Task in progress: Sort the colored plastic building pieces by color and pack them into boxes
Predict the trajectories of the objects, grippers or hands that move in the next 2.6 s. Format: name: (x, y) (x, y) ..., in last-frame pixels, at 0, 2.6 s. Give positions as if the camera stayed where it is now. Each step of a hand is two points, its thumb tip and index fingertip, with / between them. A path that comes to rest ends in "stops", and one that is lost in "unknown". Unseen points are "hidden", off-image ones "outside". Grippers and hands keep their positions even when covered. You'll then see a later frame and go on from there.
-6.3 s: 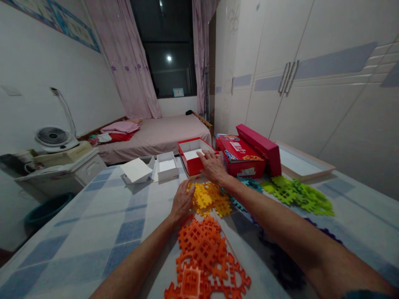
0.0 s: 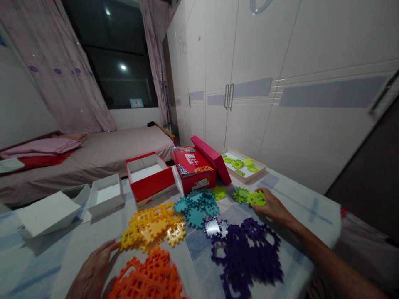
left hand: (104, 270)/(115, 248) (123, 255)/(124, 254)

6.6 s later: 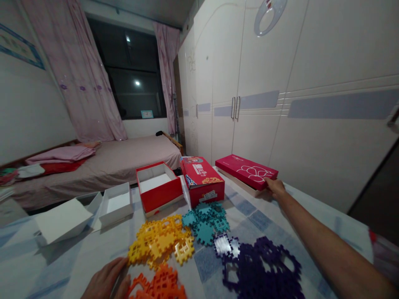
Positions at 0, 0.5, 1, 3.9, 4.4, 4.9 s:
magenta lid with flower outline: hidden (245, 171) (263, 180) stops
red printed box with hinged lid: (202, 180) (202, 180) (198, 179) (222, 179) stops

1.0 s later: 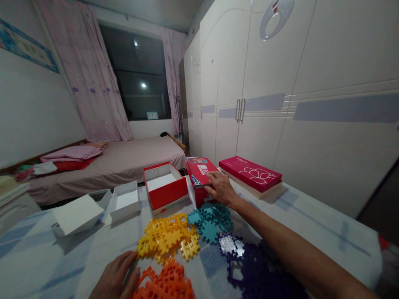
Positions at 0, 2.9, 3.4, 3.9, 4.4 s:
red printed box with hinged lid: (203, 180) (227, 181) stops
right hand: (207, 188)/(205, 176) (255, 164)/(252, 168) (258, 172)/(262, 170) (252, 172)/(249, 171) (270, 258)/(264, 228)

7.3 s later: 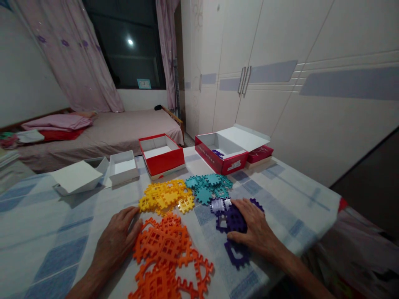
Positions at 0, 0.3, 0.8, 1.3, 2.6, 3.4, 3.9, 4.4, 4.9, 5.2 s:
bunch of purple pieces: (234, 226) (234, 222) (231, 220) (246, 207) (216, 151) (216, 151) (216, 151) (216, 151) (216, 151) hidden
purple piece: (256, 206) (256, 206) (256, 206) hidden (251, 210) (220, 203) (232, 186) hidden hidden hidden
solid purple square piece: (217, 205) (217, 205) (217, 205) (217, 205) (217, 205) (217, 205) (228, 187) hidden hidden hidden
right hand: (228, 234)/(229, 203) (230, 230)/(230, 209) (228, 225)/(229, 208) (242, 204)/(248, 193) (248, 203)/(251, 203) (216, 206)/(219, 197) (232, 186)/(232, 183) (244, 136)/(249, 134) (258, 131)/(258, 133) (238, 131)/(240, 130)

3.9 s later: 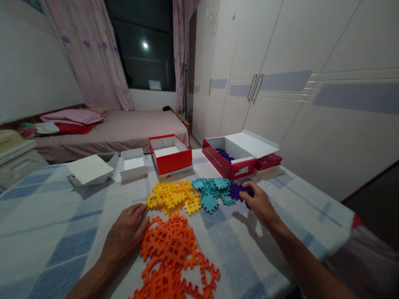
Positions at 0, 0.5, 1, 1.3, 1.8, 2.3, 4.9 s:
right hand: (241, 192)/(241, 189) (254, 143)/(260, 141) (270, 138)/(269, 140) (249, 136)/(251, 136) (226, 155)/(227, 152) (216, 151)/(223, 150) unknown

